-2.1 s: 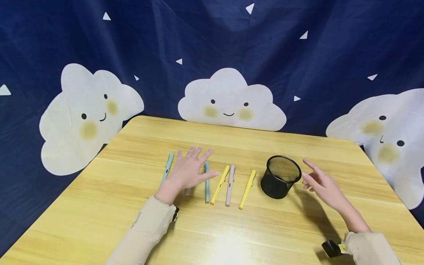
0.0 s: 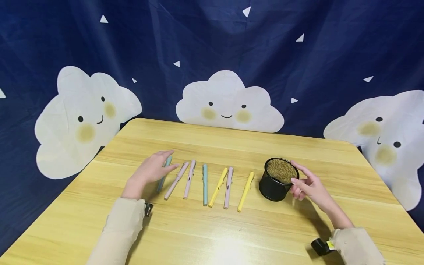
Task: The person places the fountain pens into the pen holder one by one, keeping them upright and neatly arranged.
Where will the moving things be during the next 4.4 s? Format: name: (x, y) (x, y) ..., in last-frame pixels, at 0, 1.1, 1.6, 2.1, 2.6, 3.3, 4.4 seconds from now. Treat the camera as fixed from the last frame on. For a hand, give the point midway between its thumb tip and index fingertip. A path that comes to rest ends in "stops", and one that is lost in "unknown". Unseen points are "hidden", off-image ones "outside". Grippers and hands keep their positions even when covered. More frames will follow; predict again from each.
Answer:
left hand: (174, 158) (163, 160) (163, 162) stops

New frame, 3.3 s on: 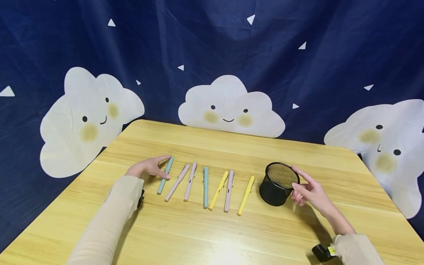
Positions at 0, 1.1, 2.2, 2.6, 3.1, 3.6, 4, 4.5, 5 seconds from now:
teal fountain pen: (165, 175) (161, 174) (161, 170) (161, 167) (167, 164) (174, 161) (181, 160) (187, 159) (193, 158)
left hand: (169, 167) (166, 166) (165, 160) (163, 157) (167, 155) (174, 152) (181, 154) (187, 153) (192, 146)

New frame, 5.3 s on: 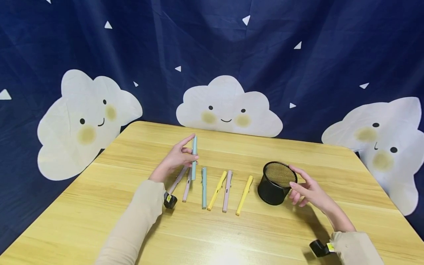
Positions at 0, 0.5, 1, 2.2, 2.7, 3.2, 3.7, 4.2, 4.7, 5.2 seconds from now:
teal fountain pen: (194, 158) (202, 158) (212, 158) (232, 157) (244, 158) (258, 159) (268, 157) (273, 159) (272, 162) (272, 166)
left hand: (195, 145) (204, 147) (214, 148) (236, 144) (247, 145) (261, 146) (270, 144) (276, 145) (278, 151) (278, 153)

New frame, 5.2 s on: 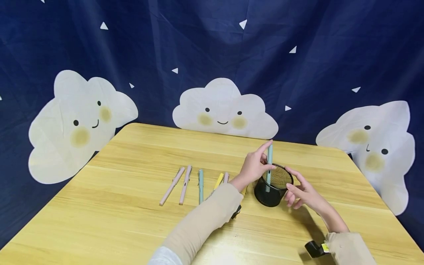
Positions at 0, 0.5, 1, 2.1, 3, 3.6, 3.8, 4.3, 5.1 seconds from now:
teal fountain pen: (269, 168) (269, 171) (268, 178) (274, 180) stops
left hand: (275, 154) (276, 158) (276, 163) (273, 161) (259, 159) (251, 159) (249, 160) (244, 160) (230, 157)

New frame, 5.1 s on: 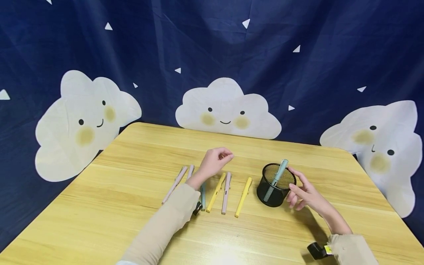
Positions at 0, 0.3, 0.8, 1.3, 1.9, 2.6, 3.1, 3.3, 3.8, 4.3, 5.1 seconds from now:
left hand: (232, 156) (226, 154) (215, 152) (205, 153) (193, 154) (181, 157) (177, 161) (178, 163) (180, 170) (182, 173) (181, 177)

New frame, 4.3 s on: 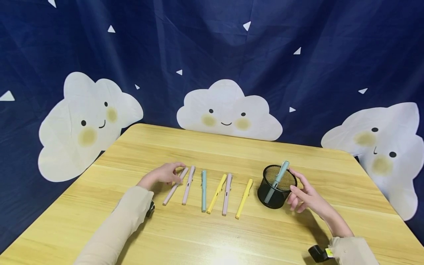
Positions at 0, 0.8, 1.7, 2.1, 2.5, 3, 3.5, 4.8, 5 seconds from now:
lilac fountain pen: (175, 186) (175, 186) (174, 182) (176, 176) (179, 174) (184, 173) (193, 171) (208, 170) (211, 170)
left hand: (183, 174) (182, 178) (178, 177) (179, 172) (185, 168) (192, 163) (200, 161) (217, 165) (219, 164)

